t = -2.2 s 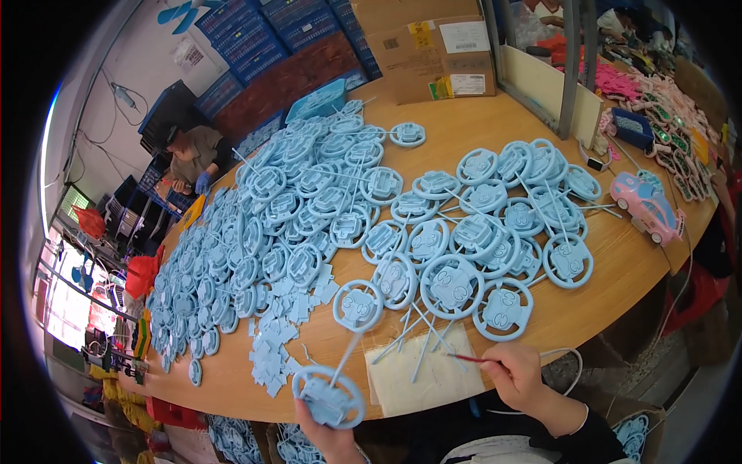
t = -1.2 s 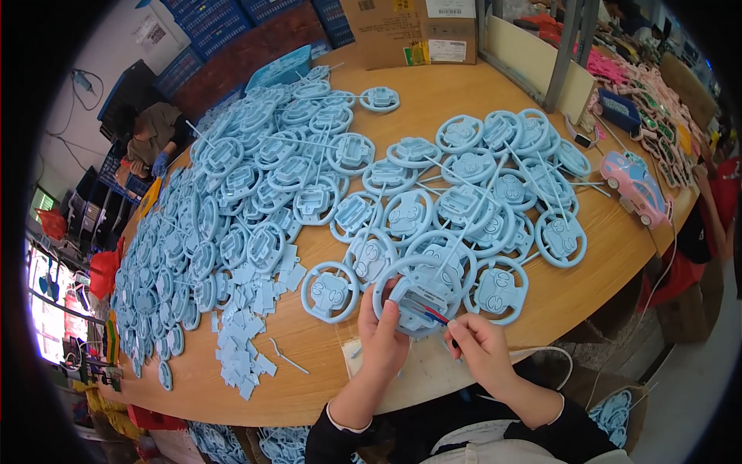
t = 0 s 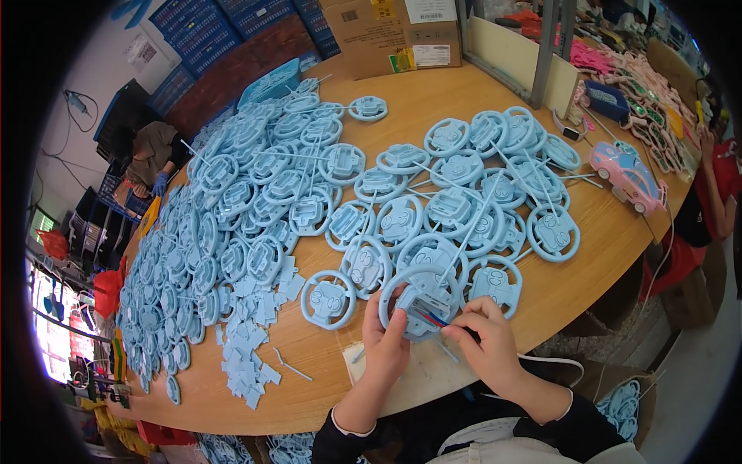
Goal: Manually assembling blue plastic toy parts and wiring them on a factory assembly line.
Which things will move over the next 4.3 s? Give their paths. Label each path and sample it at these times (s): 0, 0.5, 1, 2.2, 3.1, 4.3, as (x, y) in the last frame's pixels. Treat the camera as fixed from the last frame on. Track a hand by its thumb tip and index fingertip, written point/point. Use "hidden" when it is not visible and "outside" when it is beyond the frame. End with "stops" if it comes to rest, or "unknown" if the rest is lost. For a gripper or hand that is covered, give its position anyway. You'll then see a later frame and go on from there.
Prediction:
light blue toy steering wheel with antenna: (420, 303) (423, 307) (422, 305) (422, 304) (222, 215) hidden
light blue toy steering wheel with antenna: (329, 299) (329, 299) (329, 299) (329, 299) (329, 299) (231, 335)
white cable with red and blue test leads: (443, 324) (438, 334) (434, 329) (419, 328) (435, 338) (431, 335)
left hand: (401, 311)/(395, 287) (392, 307)/(401, 292) (396, 301)/(408, 285) (382, 299)/(402, 288) (199, 237)/(209, 214) (230, 348)/(222, 336)
right hand: (447, 331)/(456, 328) (442, 334)/(450, 327) (442, 333)/(454, 325) (426, 334)/(426, 313) (444, 345)/(445, 334) (437, 343)/(442, 333)

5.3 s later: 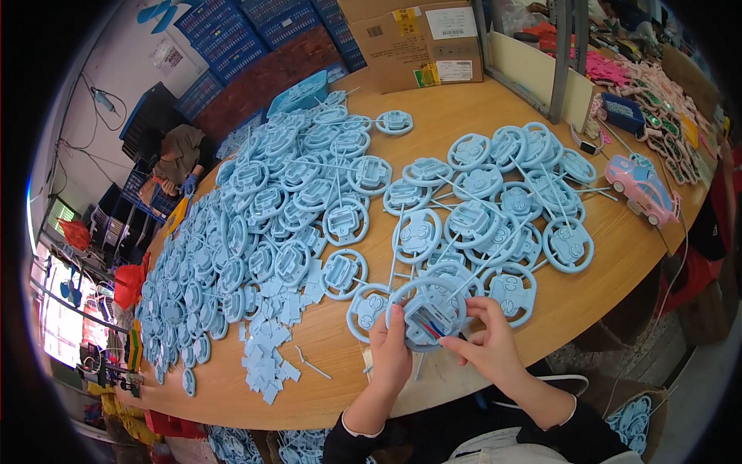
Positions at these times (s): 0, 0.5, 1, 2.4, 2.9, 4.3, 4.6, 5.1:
light blue toy steering wheel with antenna: (427, 314) (433, 313) (431, 320) (439, 319) (440, 327) (456, 355) (464, 355) (448, 367)
white cable with red and blue test leads: (441, 338) (444, 336) (428, 338) (433, 338) hidden (497, 340) (513, 327) (514, 331)
left hand: (390, 308)/(410, 301) (399, 309)/(416, 303) (391, 312)/(406, 303) (410, 322)/(410, 301) (415, 345)/(418, 311) (466, 375)/(457, 354) (461, 377)/(455, 351) (450, 373)/(441, 358)
right hand: (445, 342)/(467, 305) (447, 340)/(469, 305) (439, 341)/(443, 324) (435, 346)/(438, 323) (442, 345)/(452, 318) (471, 358)/(472, 337) (488, 353)/(482, 336) (490, 351)/(485, 315)

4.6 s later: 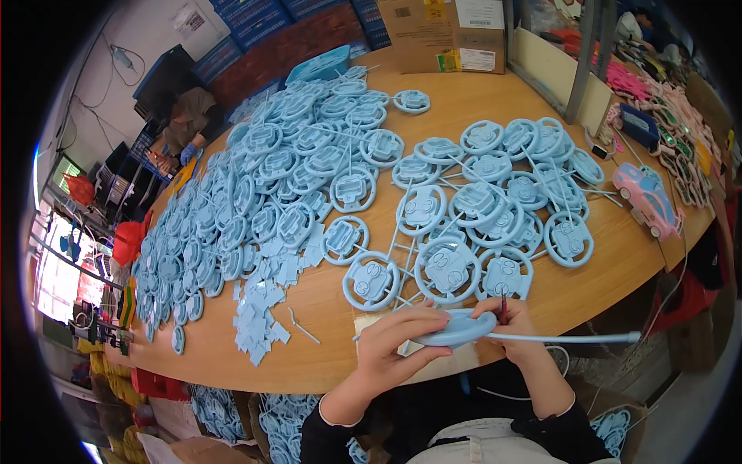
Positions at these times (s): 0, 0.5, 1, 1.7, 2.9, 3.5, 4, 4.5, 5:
light blue toy steering wheel with antenna: (454, 328) (438, 335) (454, 348) (443, 332) hidden hidden hidden hidden hidden
light blue toy steering wheel with antenna: (345, 240) (345, 240) (345, 240) (345, 240) (339, 249) (417, 294) (446, 298) (429, 279) (347, 262)
white cable with red and blue test leads: (504, 311) (505, 314) (501, 331) hidden (479, 316) (449, 334) (452, 321) (463, 313) (410, 271)
left hand: (449, 351)/(446, 323) (438, 346)/(431, 329) (458, 370)/(448, 358) (453, 351)/(447, 338) (349, 268)/(338, 227) (401, 299)/(388, 264) (413, 287)/(420, 272) (387, 270)/(401, 262) (354, 263)/(369, 252)
right hand: (477, 333)/(474, 316) (480, 331)/(479, 295) (473, 344)/(470, 327) (472, 340)/(463, 326) (476, 324)/(478, 314) (454, 345)/(459, 323) (455, 328)/(497, 288) (467, 322)/(491, 291) (418, 283)/(427, 266)

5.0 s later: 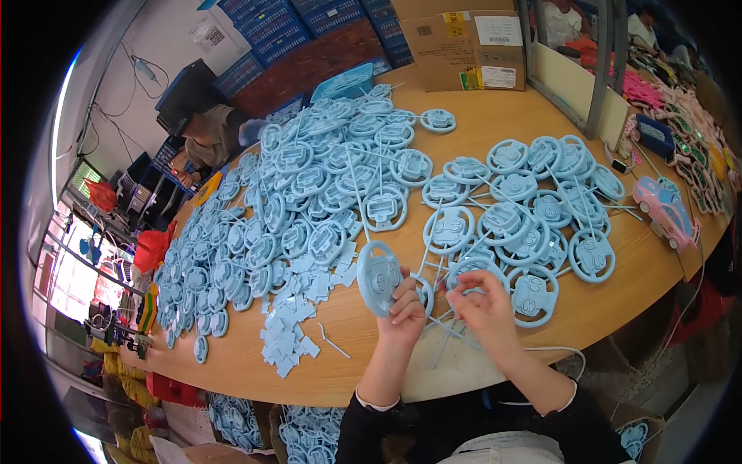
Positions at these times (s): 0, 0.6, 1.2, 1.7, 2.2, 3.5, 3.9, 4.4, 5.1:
light blue toy steering wheel with antenna: (380, 278) (452, 286) (646, 136) (637, 131) (636, 143) stops
light blue toy steering wheel with antenna: (417, 297) (417, 297) (417, 297) (417, 297) (417, 297) (356, 345) (381, 320) (459, 303) (459, 304)
white cable with red and blue test leads: (444, 288) hidden hidden hidden (510, 342) (477, 339) (489, 355) (487, 329) (483, 329)
left hand: (387, 280)/(402, 269) (411, 282)/(423, 274) (491, 334)/(493, 327) (495, 336)/(497, 329) (484, 331)/(485, 316) (344, 352)/(341, 340) (335, 314)/(351, 312) (429, 289)/(442, 289) (431, 293)/(442, 292)
right hand: (452, 300)/(460, 283) (482, 288)/(477, 268) (651, 127)/(649, 131) (641, 120)/(653, 121) (655, 143)/(659, 136) (496, 349)/(498, 338) (500, 358)/(499, 345) (498, 333)/(500, 332) (495, 331)/(497, 330)

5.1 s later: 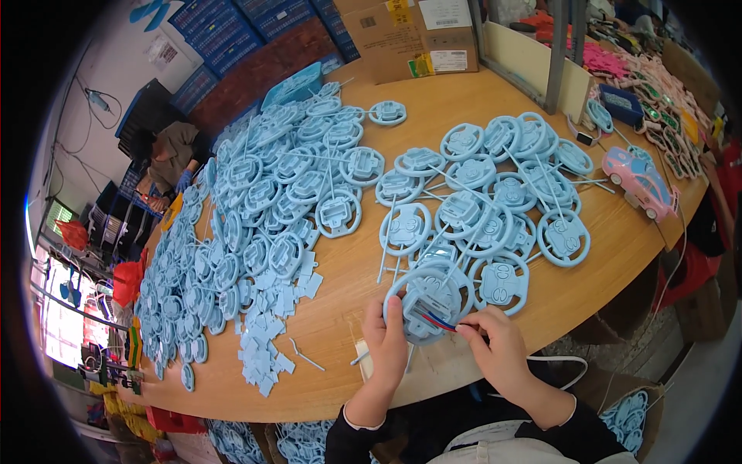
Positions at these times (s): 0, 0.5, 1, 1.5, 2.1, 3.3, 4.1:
light blue toy steering wheel with antenna: (423, 305) (436, 300) (439, 298) (442, 292) (438, 301) (436, 297) (242, 182)
white cable with red and blue test leads: (452, 328) (440, 321) (435, 321) (445, 317) hidden (429, 316) (479, 305)
left hand: (392, 298)/(404, 295) (402, 301)/(408, 292) (398, 299)/(406, 288) (407, 293)/(418, 282) (405, 320)/(403, 286) (398, 295)/(406, 284) (216, 199)/(231, 184)
right hand: (464, 329)/(467, 327) (448, 327)/(467, 306) (442, 330)/(463, 296) (447, 324)/(453, 297) (434, 326)/(435, 311) (434, 322)/(435, 299) (481, 313)/(489, 298)

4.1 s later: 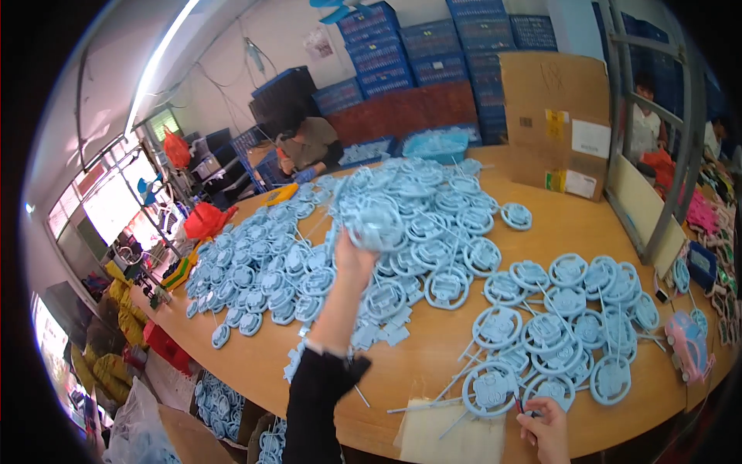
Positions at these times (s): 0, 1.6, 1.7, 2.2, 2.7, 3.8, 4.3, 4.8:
light blue toy steering wheel with antenna: (490, 389) (508, 386) (496, 392) (488, 403) (488, 399) (507, 398) (498, 396) (491, 390)
white cable with red and blue test leads: (521, 409) (510, 413) (513, 418) (490, 422) (490, 415) (496, 411) (490, 411) (487, 406)
left hand: (341, 223)/(359, 216) (486, 380)/(491, 365) (480, 376)/(486, 363) (484, 383)/(489, 374) (483, 381)/(486, 374) (493, 396)/(499, 382) (489, 395)/(492, 377) (471, 379)/(477, 369)
right hand: (520, 416)/(531, 406) (511, 422)/(516, 417) (511, 426)/(524, 413) (491, 428)/(533, 393) (488, 422)/(512, 395) (499, 416)/(500, 410) (492, 419)/(495, 407) (489, 417)/(494, 403)

